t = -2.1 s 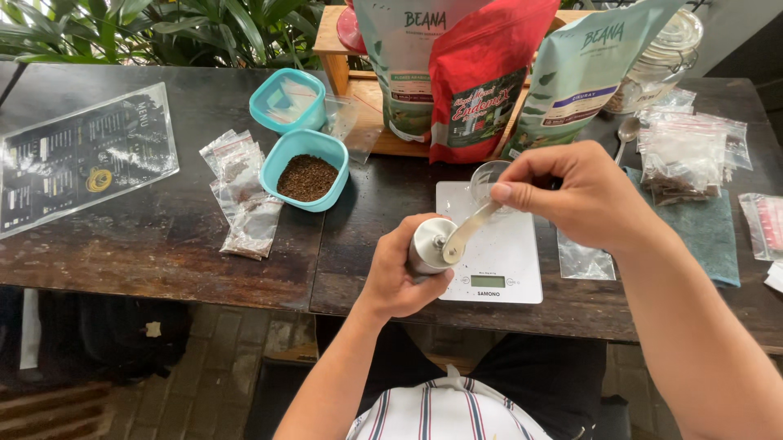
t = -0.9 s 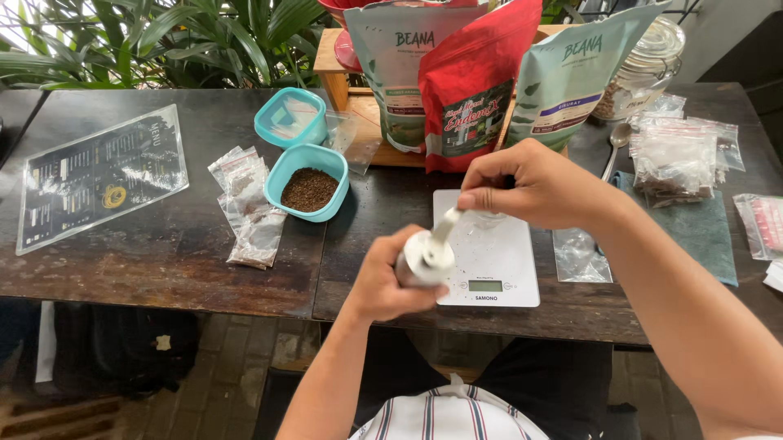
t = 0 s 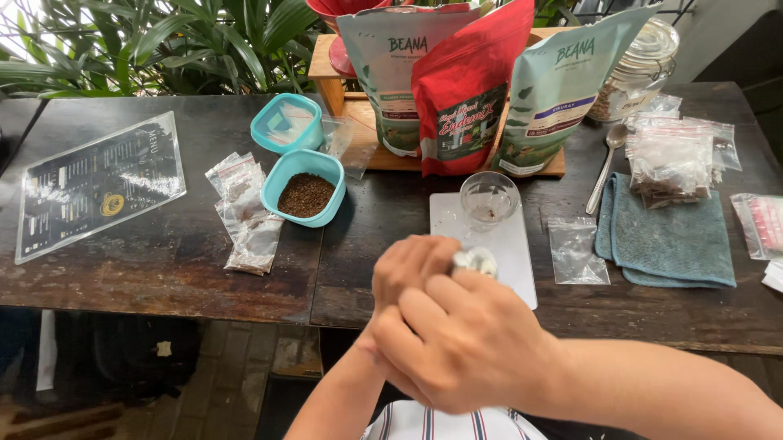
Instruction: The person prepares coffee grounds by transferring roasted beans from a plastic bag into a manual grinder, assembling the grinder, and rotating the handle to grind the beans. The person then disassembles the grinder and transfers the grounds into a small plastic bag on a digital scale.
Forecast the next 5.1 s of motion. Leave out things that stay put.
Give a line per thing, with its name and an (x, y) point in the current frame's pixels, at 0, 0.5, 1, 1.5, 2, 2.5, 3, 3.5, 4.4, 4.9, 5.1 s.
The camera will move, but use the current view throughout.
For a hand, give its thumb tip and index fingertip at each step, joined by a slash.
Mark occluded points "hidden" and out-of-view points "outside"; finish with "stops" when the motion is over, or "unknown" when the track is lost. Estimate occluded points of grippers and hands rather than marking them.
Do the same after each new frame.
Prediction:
steel coffee grinder body: (475, 264) (337, 237) (465, 295) (334, 240) (410, 281) (474, 303) (353, 250) (368, 269) (362, 254) (383, 273) (361, 246)
metal crank handle with black knob: (408, 218) (387, 213) (384, 230) (382, 244) (417, 228) (403, 245) (390, 262) (405, 221) (401, 281) (417, 230) (403, 257)
left hand: (460, 259)/(458, 253) (367, 225)/(325, 220) (438, 271)/(427, 260) (357, 226)/(326, 224) (442, 289)/(404, 257) (437, 290)/(463, 275) (370, 233)/(345, 232) (390, 249)/(354, 248) (386, 232)/(358, 235) (407, 257)/(375, 250) (385, 230)/(360, 231)
right hand: (359, 351)/(411, 335) (439, 224)/(449, 224) (288, 337)/(341, 320) (405, 302)/(407, 299) (423, 143)/(455, 156) (318, 347)/(371, 338) (392, 322)/(422, 327) (427, 179)/(452, 189) (377, 356)/(421, 367) (445, 192)/(469, 202) (406, 314)/(432, 316)

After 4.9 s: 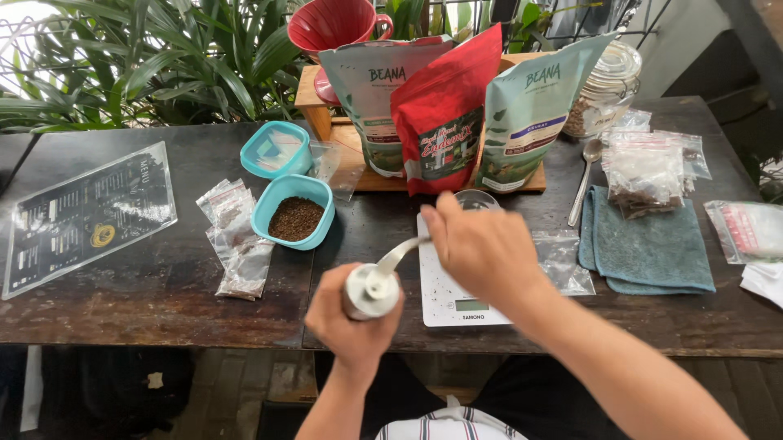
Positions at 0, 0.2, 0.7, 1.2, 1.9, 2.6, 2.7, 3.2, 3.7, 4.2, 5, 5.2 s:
steel coffee grinder body: (369, 293) (348, 268) (389, 297) (446, 299) (440, 292) (462, 318) (444, 310) (362, 273) (407, 302) (453, 298) (480, 329) (446, 334)
metal crank handle with black knob: (403, 249) (389, 277) (412, 255) (457, 329) (453, 327) (468, 343) (455, 333) (400, 293) (433, 251) (461, 314) (450, 285) (447, 279)
left hand: (393, 277)/(362, 271) (371, 251)/(346, 253) (410, 287)/(383, 275) (452, 298)/(443, 283) (450, 292)/(432, 276) (457, 307)/(442, 294) (477, 329)/(453, 309) (393, 266)/(362, 260) (429, 297)/(405, 282) (447, 290)/(440, 284) (425, 317)/(439, 301) (467, 334)/(442, 304)
right hand: (427, 212)/(452, 221) (394, 334)/(420, 335) (429, 212)/(453, 221) (341, 408)/(397, 404) (353, 397)/(405, 403) (339, 386)/(387, 387) (352, 300)/(396, 297) (395, 353)/(423, 355) (446, 206)/(468, 221) (334, 366)/(385, 364) (336, 363)/(389, 357) (424, 210)/(461, 218)

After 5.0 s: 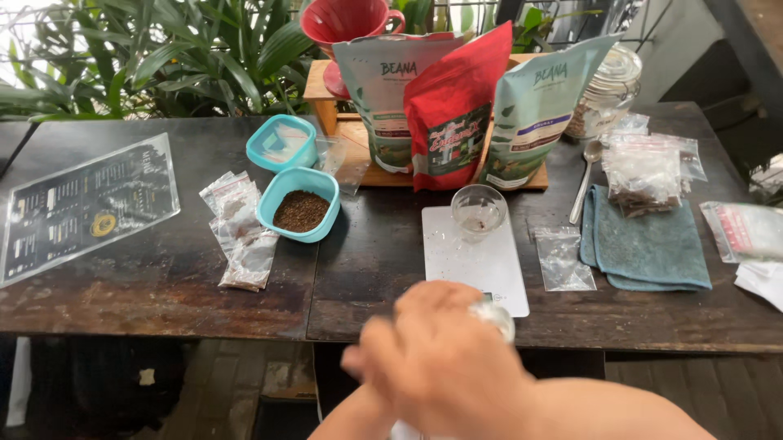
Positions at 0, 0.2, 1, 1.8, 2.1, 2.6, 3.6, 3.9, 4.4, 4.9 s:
steel coffee grinder body: (492, 320) (458, 324) (416, 287) (424, 284) (426, 283) (424, 283) (382, 278) (385, 275) (441, 274) (431, 280)
metal crank handle with black knob: (464, 276) (461, 270) (459, 260) (459, 256) (461, 256) (470, 256) (625, 249) (632, 252) stops
left hand: (439, 307)/(450, 292) (478, 325)/(454, 295) (441, 285)/(425, 275) (445, 283)/(431, 272) (449, 284)/(434, 271) (445, 285)/(432, 271) (416, 273)/(394, 257) (418, 271)/(396, 254) (473, 310)/(464, 267) (458, 326)/(465, 276)
right hand: (353, 347)/(404, 343) (440, 200)/(476, 210) (476, 256)/(474, 258) (478, 252)/(478, 255) (481, 250)/(479, 253) (485, 253)/(480, 253) (640, 268)/(647, 266) (630, 266)/(653, 262) (476, 317)/(491, 266) (438, 338)/(426, 282)

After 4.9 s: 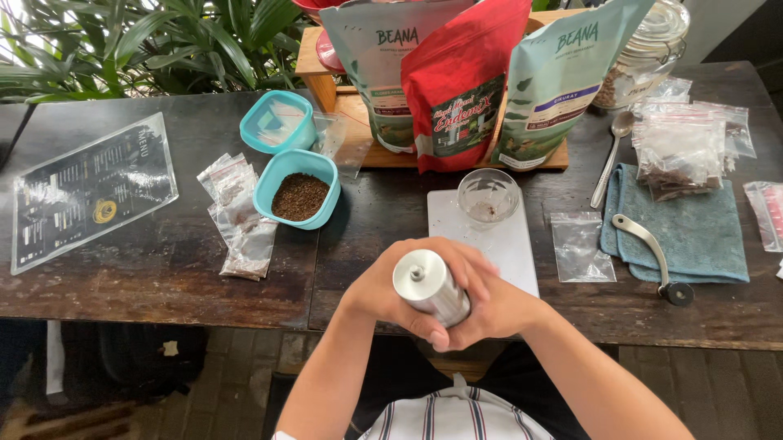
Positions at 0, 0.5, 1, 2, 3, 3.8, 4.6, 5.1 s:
steel coffee grinder body: (427, 284) (416, 244) (428, 240) (433, 243) (443, 254) (380, 220) stops
steel grinder catch cup: (454, 309) (444, 284) (450, 285) (457, 290) hidden (595, 285) (600, 290) (602, 292)
left hand: (451, 344)/(460, 287) (469, 268)/(450, 240) (478, 267)/(458, 243) (485, 259)/(464, 238) (496, 282)/(473, 251) (413, 221)/(374, 229) (418, 207)/(364, 204) (414, 213)/(359, 205)
right hand: (437, 340)/(426, 279) (416, 291)/(426, 238) (429, 285)/(441, 235) (413, 293)/(446, 227) (418, 299)/(439, 252) (542, 283)/(591, 258) (551, 277)/(601, 263) (552, 278)/(603, 264)

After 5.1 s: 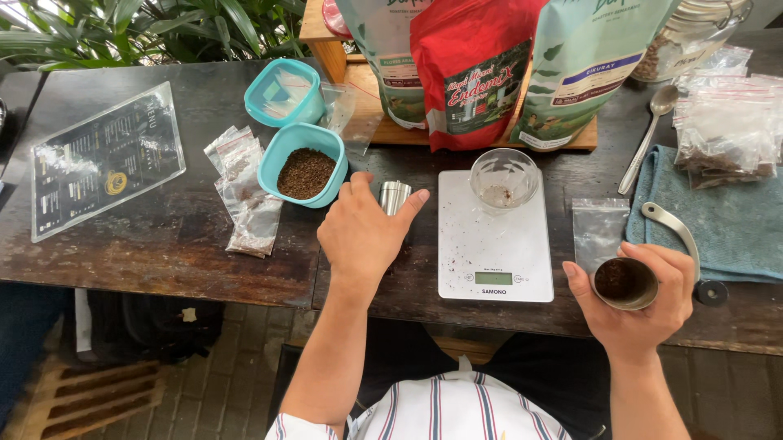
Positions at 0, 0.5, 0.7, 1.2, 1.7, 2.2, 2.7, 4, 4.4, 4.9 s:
steel grinder catch cup: (624, 284) (712, 289) (754, 319) (743, 324) (637, 260) (616, 245) stops
small empty clear zip bag: (599, 229) (599, 229) (599, 229) (602, 233) (566, 257) (545, 298) (524, 292) (506, 310) (495, 303) (492, 304)
left hand: (425, 191)/(367, 181) (594, 306)/(568, 302) (612, 292)/(612, 278) (587, 263)/(583, 280) (528, 281)/(537, 280) (490, 305)/(500, 305) (510, 315)/(463, 260) (509, 309)/(505, 306) (511, 316)/(501, 301) (508, 303)/(497, 292)
right hand: (569, 265)/(628, 253) (639, 266)/(713, 255) (671, 287)/(760, 281) (661, 295)/(752, 287) (583, 258)/(655, 226) (594, 322)/(607, 266) (552, 301)/(559, 293) (545, 313)/(553, 306) (528, 330)/(541, 303) (520, 333)/(529, 303)

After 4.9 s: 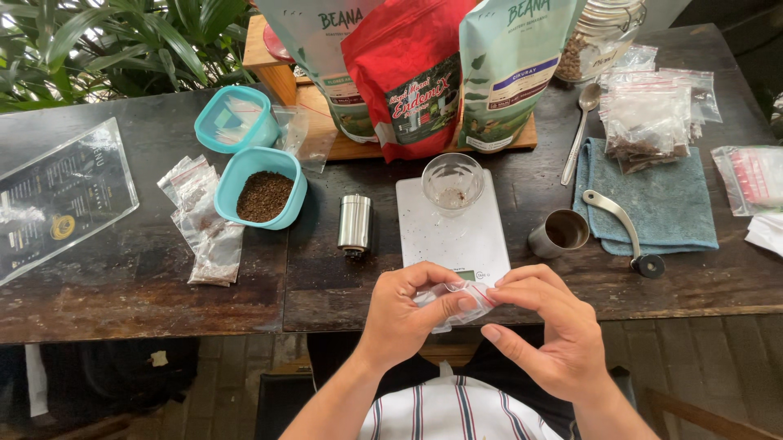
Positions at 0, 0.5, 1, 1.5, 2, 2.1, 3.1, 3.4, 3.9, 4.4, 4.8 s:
left hand: (472, 300)/(462, 291) (486, 327)/(479, 295) (486, 331)/(482, 283) (486, 335)/(480, 289) (487, 343)/(485, 286) (485, 343)/(487, 284) (476, 327)/(474, 272) (476, 319)/(470, 265) (488, 330)/(482, 277) (489, 332)/(484, 277) (484, 326)/(477, 271)
right hand: (486, 327)/(491, 297) (477, 341)/(484, 323) (471, 351)/(476, 323) (475, 354)/(477, 325) (475, 354)/(481, 337) (475, 353)/(480, 335) (501, 321)/(512, 273) (497, 334)/(511, 278) (473, 354)/(476, 293) (471, 357)/(473, 297) (483, 370)/(484, 302)

